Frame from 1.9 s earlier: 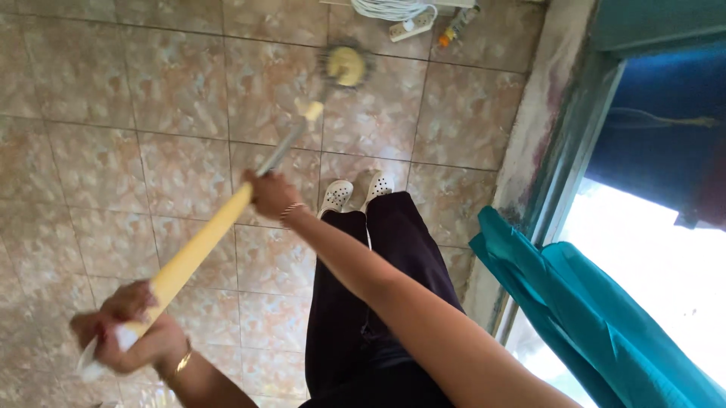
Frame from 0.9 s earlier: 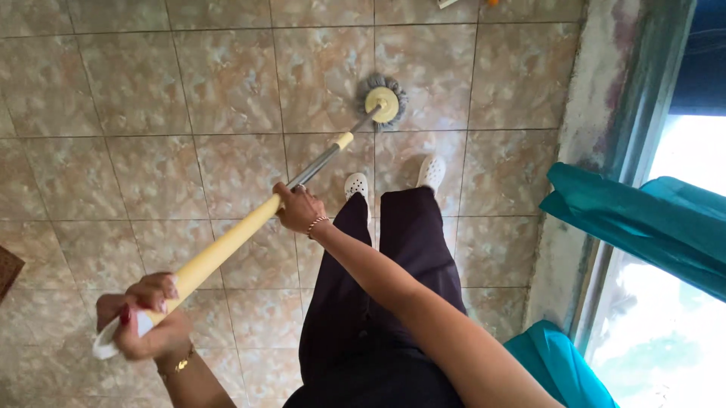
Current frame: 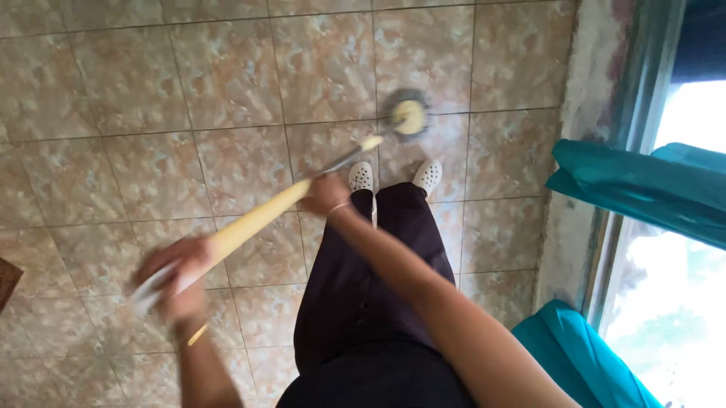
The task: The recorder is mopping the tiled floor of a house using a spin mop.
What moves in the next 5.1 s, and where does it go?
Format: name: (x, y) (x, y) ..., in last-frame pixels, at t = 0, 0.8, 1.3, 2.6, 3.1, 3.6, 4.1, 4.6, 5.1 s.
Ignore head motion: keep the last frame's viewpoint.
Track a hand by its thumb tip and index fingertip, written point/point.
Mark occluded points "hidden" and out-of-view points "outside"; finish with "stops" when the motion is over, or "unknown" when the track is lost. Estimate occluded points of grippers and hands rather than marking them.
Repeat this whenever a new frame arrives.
yellow-handled spin mop: (329, 169) (476, 142) (322, 186) (360, 282) (495, 275) (306, 280) (381, 303) (338, 304) (380, 323)
left hand: (188, 261)/(189, 254) (415, 202)/(407, 198) (123, 271)/(148, 272) (207, 386)/(221, 377) (442, 325)/(440, 325) (136, 348)/(141, 340) (300, 339)/(299, 335) (226, 331)/(234, 328) (294, 366)/(295, 359)
right hand: (301, 195)/(309, 176) (443, 163)/(458, 138) (280, 211)/(291, 183) (322, 295)/(331, 273) (454, 257)/(471, 241) (266, 271)/(282, 256) (358, 271)/(372, 263) (295, 277)/(309, 274) (337, 293)/(360, 284)

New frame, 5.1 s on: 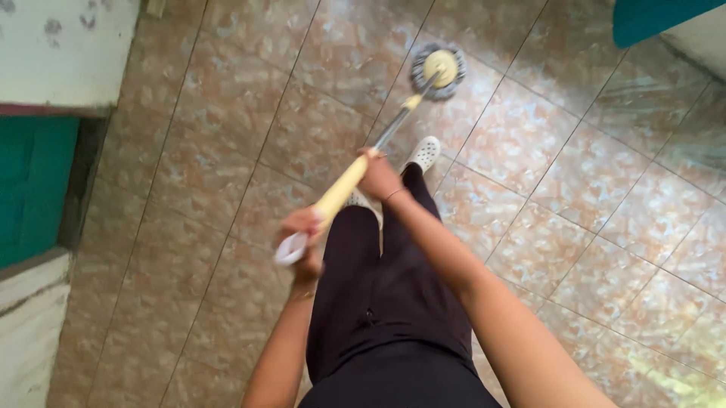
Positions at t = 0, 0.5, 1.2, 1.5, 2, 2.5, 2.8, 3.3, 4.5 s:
yellow-handled spin mop: (380, 142) (443, 67) outside outside (592, 58) (399, 111) (479, 130) (630, 142) (622, 184)
left hand: (312, 228)/(308, 224) (380, 137)/(380, 133) (432, 28)/(430, 34) (509, 5)/(512, 6) (544, 75)/(534, 85) (207, 87)/(221, 93) (368, 131)/(367, 127) (581, 140)/(579, 145) (614, 165)/(590, 170)
right hand: (353, 179)/(358, 152) (395, 113)/(405, 81) (408, 18)/(416, 7) (490, 50)/(498, 22) (516, 93)/(534, 74) (347, 127)/(348, 109) (422, 140)/(422, 131) (546, 155)/(575, 134) (541, 186)/(548, 174)

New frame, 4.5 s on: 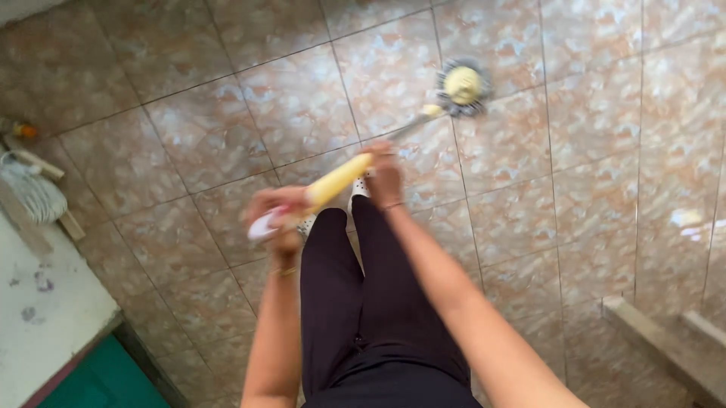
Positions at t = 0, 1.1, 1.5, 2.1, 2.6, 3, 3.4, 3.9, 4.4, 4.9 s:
yellow-handled spin mop: (391, 136) (270, 319) (424, 251) (356, 354) (357, 338) (399, 285) (460, 344) (354, 322) (265, 307) (309, 341)
left hand: (276, 212)/(295, 203) outside (357, 346)/(364, 325) outside outside outside/(390, 402) (393, 370)/(363, 353) (323, 373)/(316, 357) (247, 369)/(244, 355) (195, 369)/(197, 353)
right hand: (366, 164)/(362, 151) (247, 348)/(239, 330) (403, 251)/(402, 237) (336, 375)/(333, 352) (362, 327)/(353, 322) (403, 323)/(405, 303) (524, 407)/(517, 368) (415, 355)/(407, 328) (327, 329)/(314, 304) (374, 377)/(351, 349)

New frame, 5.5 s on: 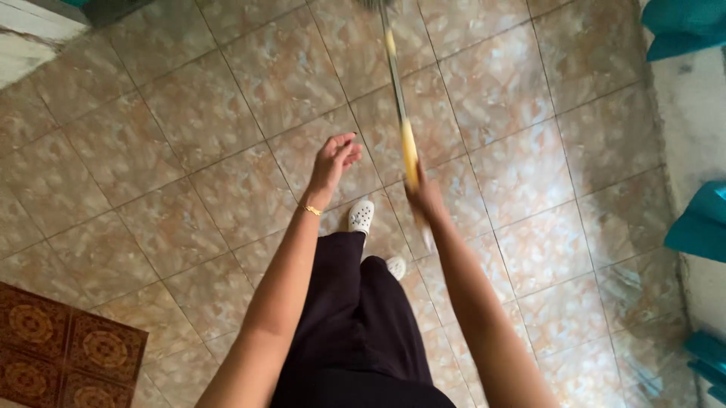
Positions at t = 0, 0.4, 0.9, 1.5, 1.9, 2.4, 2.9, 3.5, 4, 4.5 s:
yellow-handled spin mop: (403, 111) (435, 224) (355, 56) (276, 14) (173, 5) outside outside outside (26, 197) (69, 54)
left hand: (349, 142)/(353, 136) (352, 124)/(359, 118) (325, 147)/(328, 137) (303, 95)/(291, 94) (105, 86)/(104, 91) outside outside outside outside outside
right hand: (404, 179)/(422, 155) (461, 301)/(472, 265) (371, 119)/(386, 87) (305, 52)/(311, 56) (218, 28)/(230, 44) (68, 171)/(90, 150) (45, 170)/(69, 157) (72, 123)/(93, 127) (56, 227)/(77, 234) (128, 79)/(167, 59)

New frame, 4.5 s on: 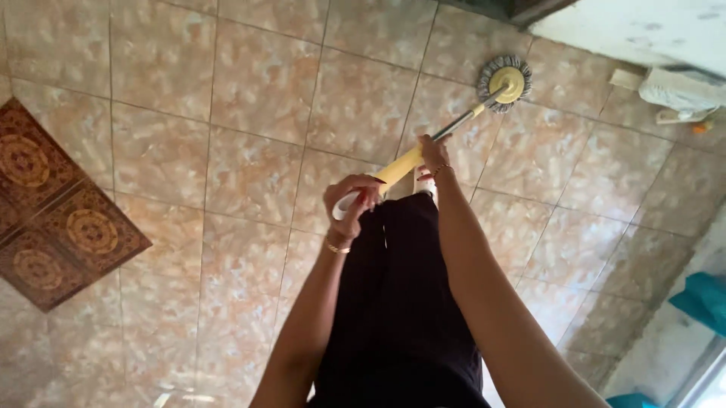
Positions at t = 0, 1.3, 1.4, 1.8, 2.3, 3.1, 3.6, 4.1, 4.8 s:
yellow-handled spin mop: (440, 135) (443, 226) (389, 240) (405, 236) (566, 266) (246, 278) (362, 258) (314, 269) (387, 226)
left hand: (365, 192)/(374, 185) (328, 290)/(342, 284) (241, 351)/(265, 337) (269, 327)/(292, 316) (520, 306)/(514, 310) (32, 394)/(62, 388) (255, 324)/(258, 319) (193, 363)/(202, 349) (300, 294)/(304, 291)
right hand: (417, 135)/(448, 132) (398, 234)/(397, 212) (343, 244)/(338, 230) (359, 223)/(355, 226) (520, 237)/(516, 229) (197, 277)/(199, 264) (333, 247)/(340, 227) (288, 246)/(297, 232) (368, 207)/(386, 204)

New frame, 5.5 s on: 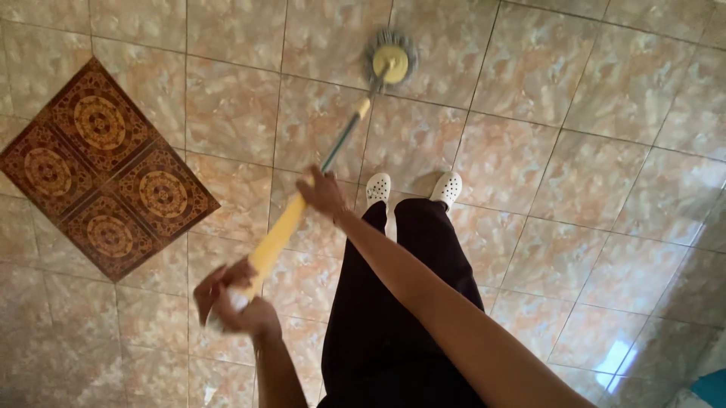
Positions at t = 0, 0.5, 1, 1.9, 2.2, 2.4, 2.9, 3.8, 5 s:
yellow-handled spin mop: (327, 164) (417, 68) (467, 254) (462, 205) (409, 369) (393, 372) (485, 251) (457, 340) (466, 370)
left hand: (221, 281)/(230, 273) (394, 187)/(374, 159) (409, 138)/(403, 115) (402, 212)/(414, 195) (397, 258)/(410, 240) (383, 279)/(395, 261) (395, 287)/(409, 272) (487, 279)/(499, 275) (514, 332)/(522, 332)
right hand: (299, 180)/(310, 166) (382, 125)/(408, 106) (472, 328)/(488, 303) (441, 260)/(460, 246) outside outside (455, 288)/(472, 279) (412, 371)/(417, 364) (420, 382)/(427, 380)

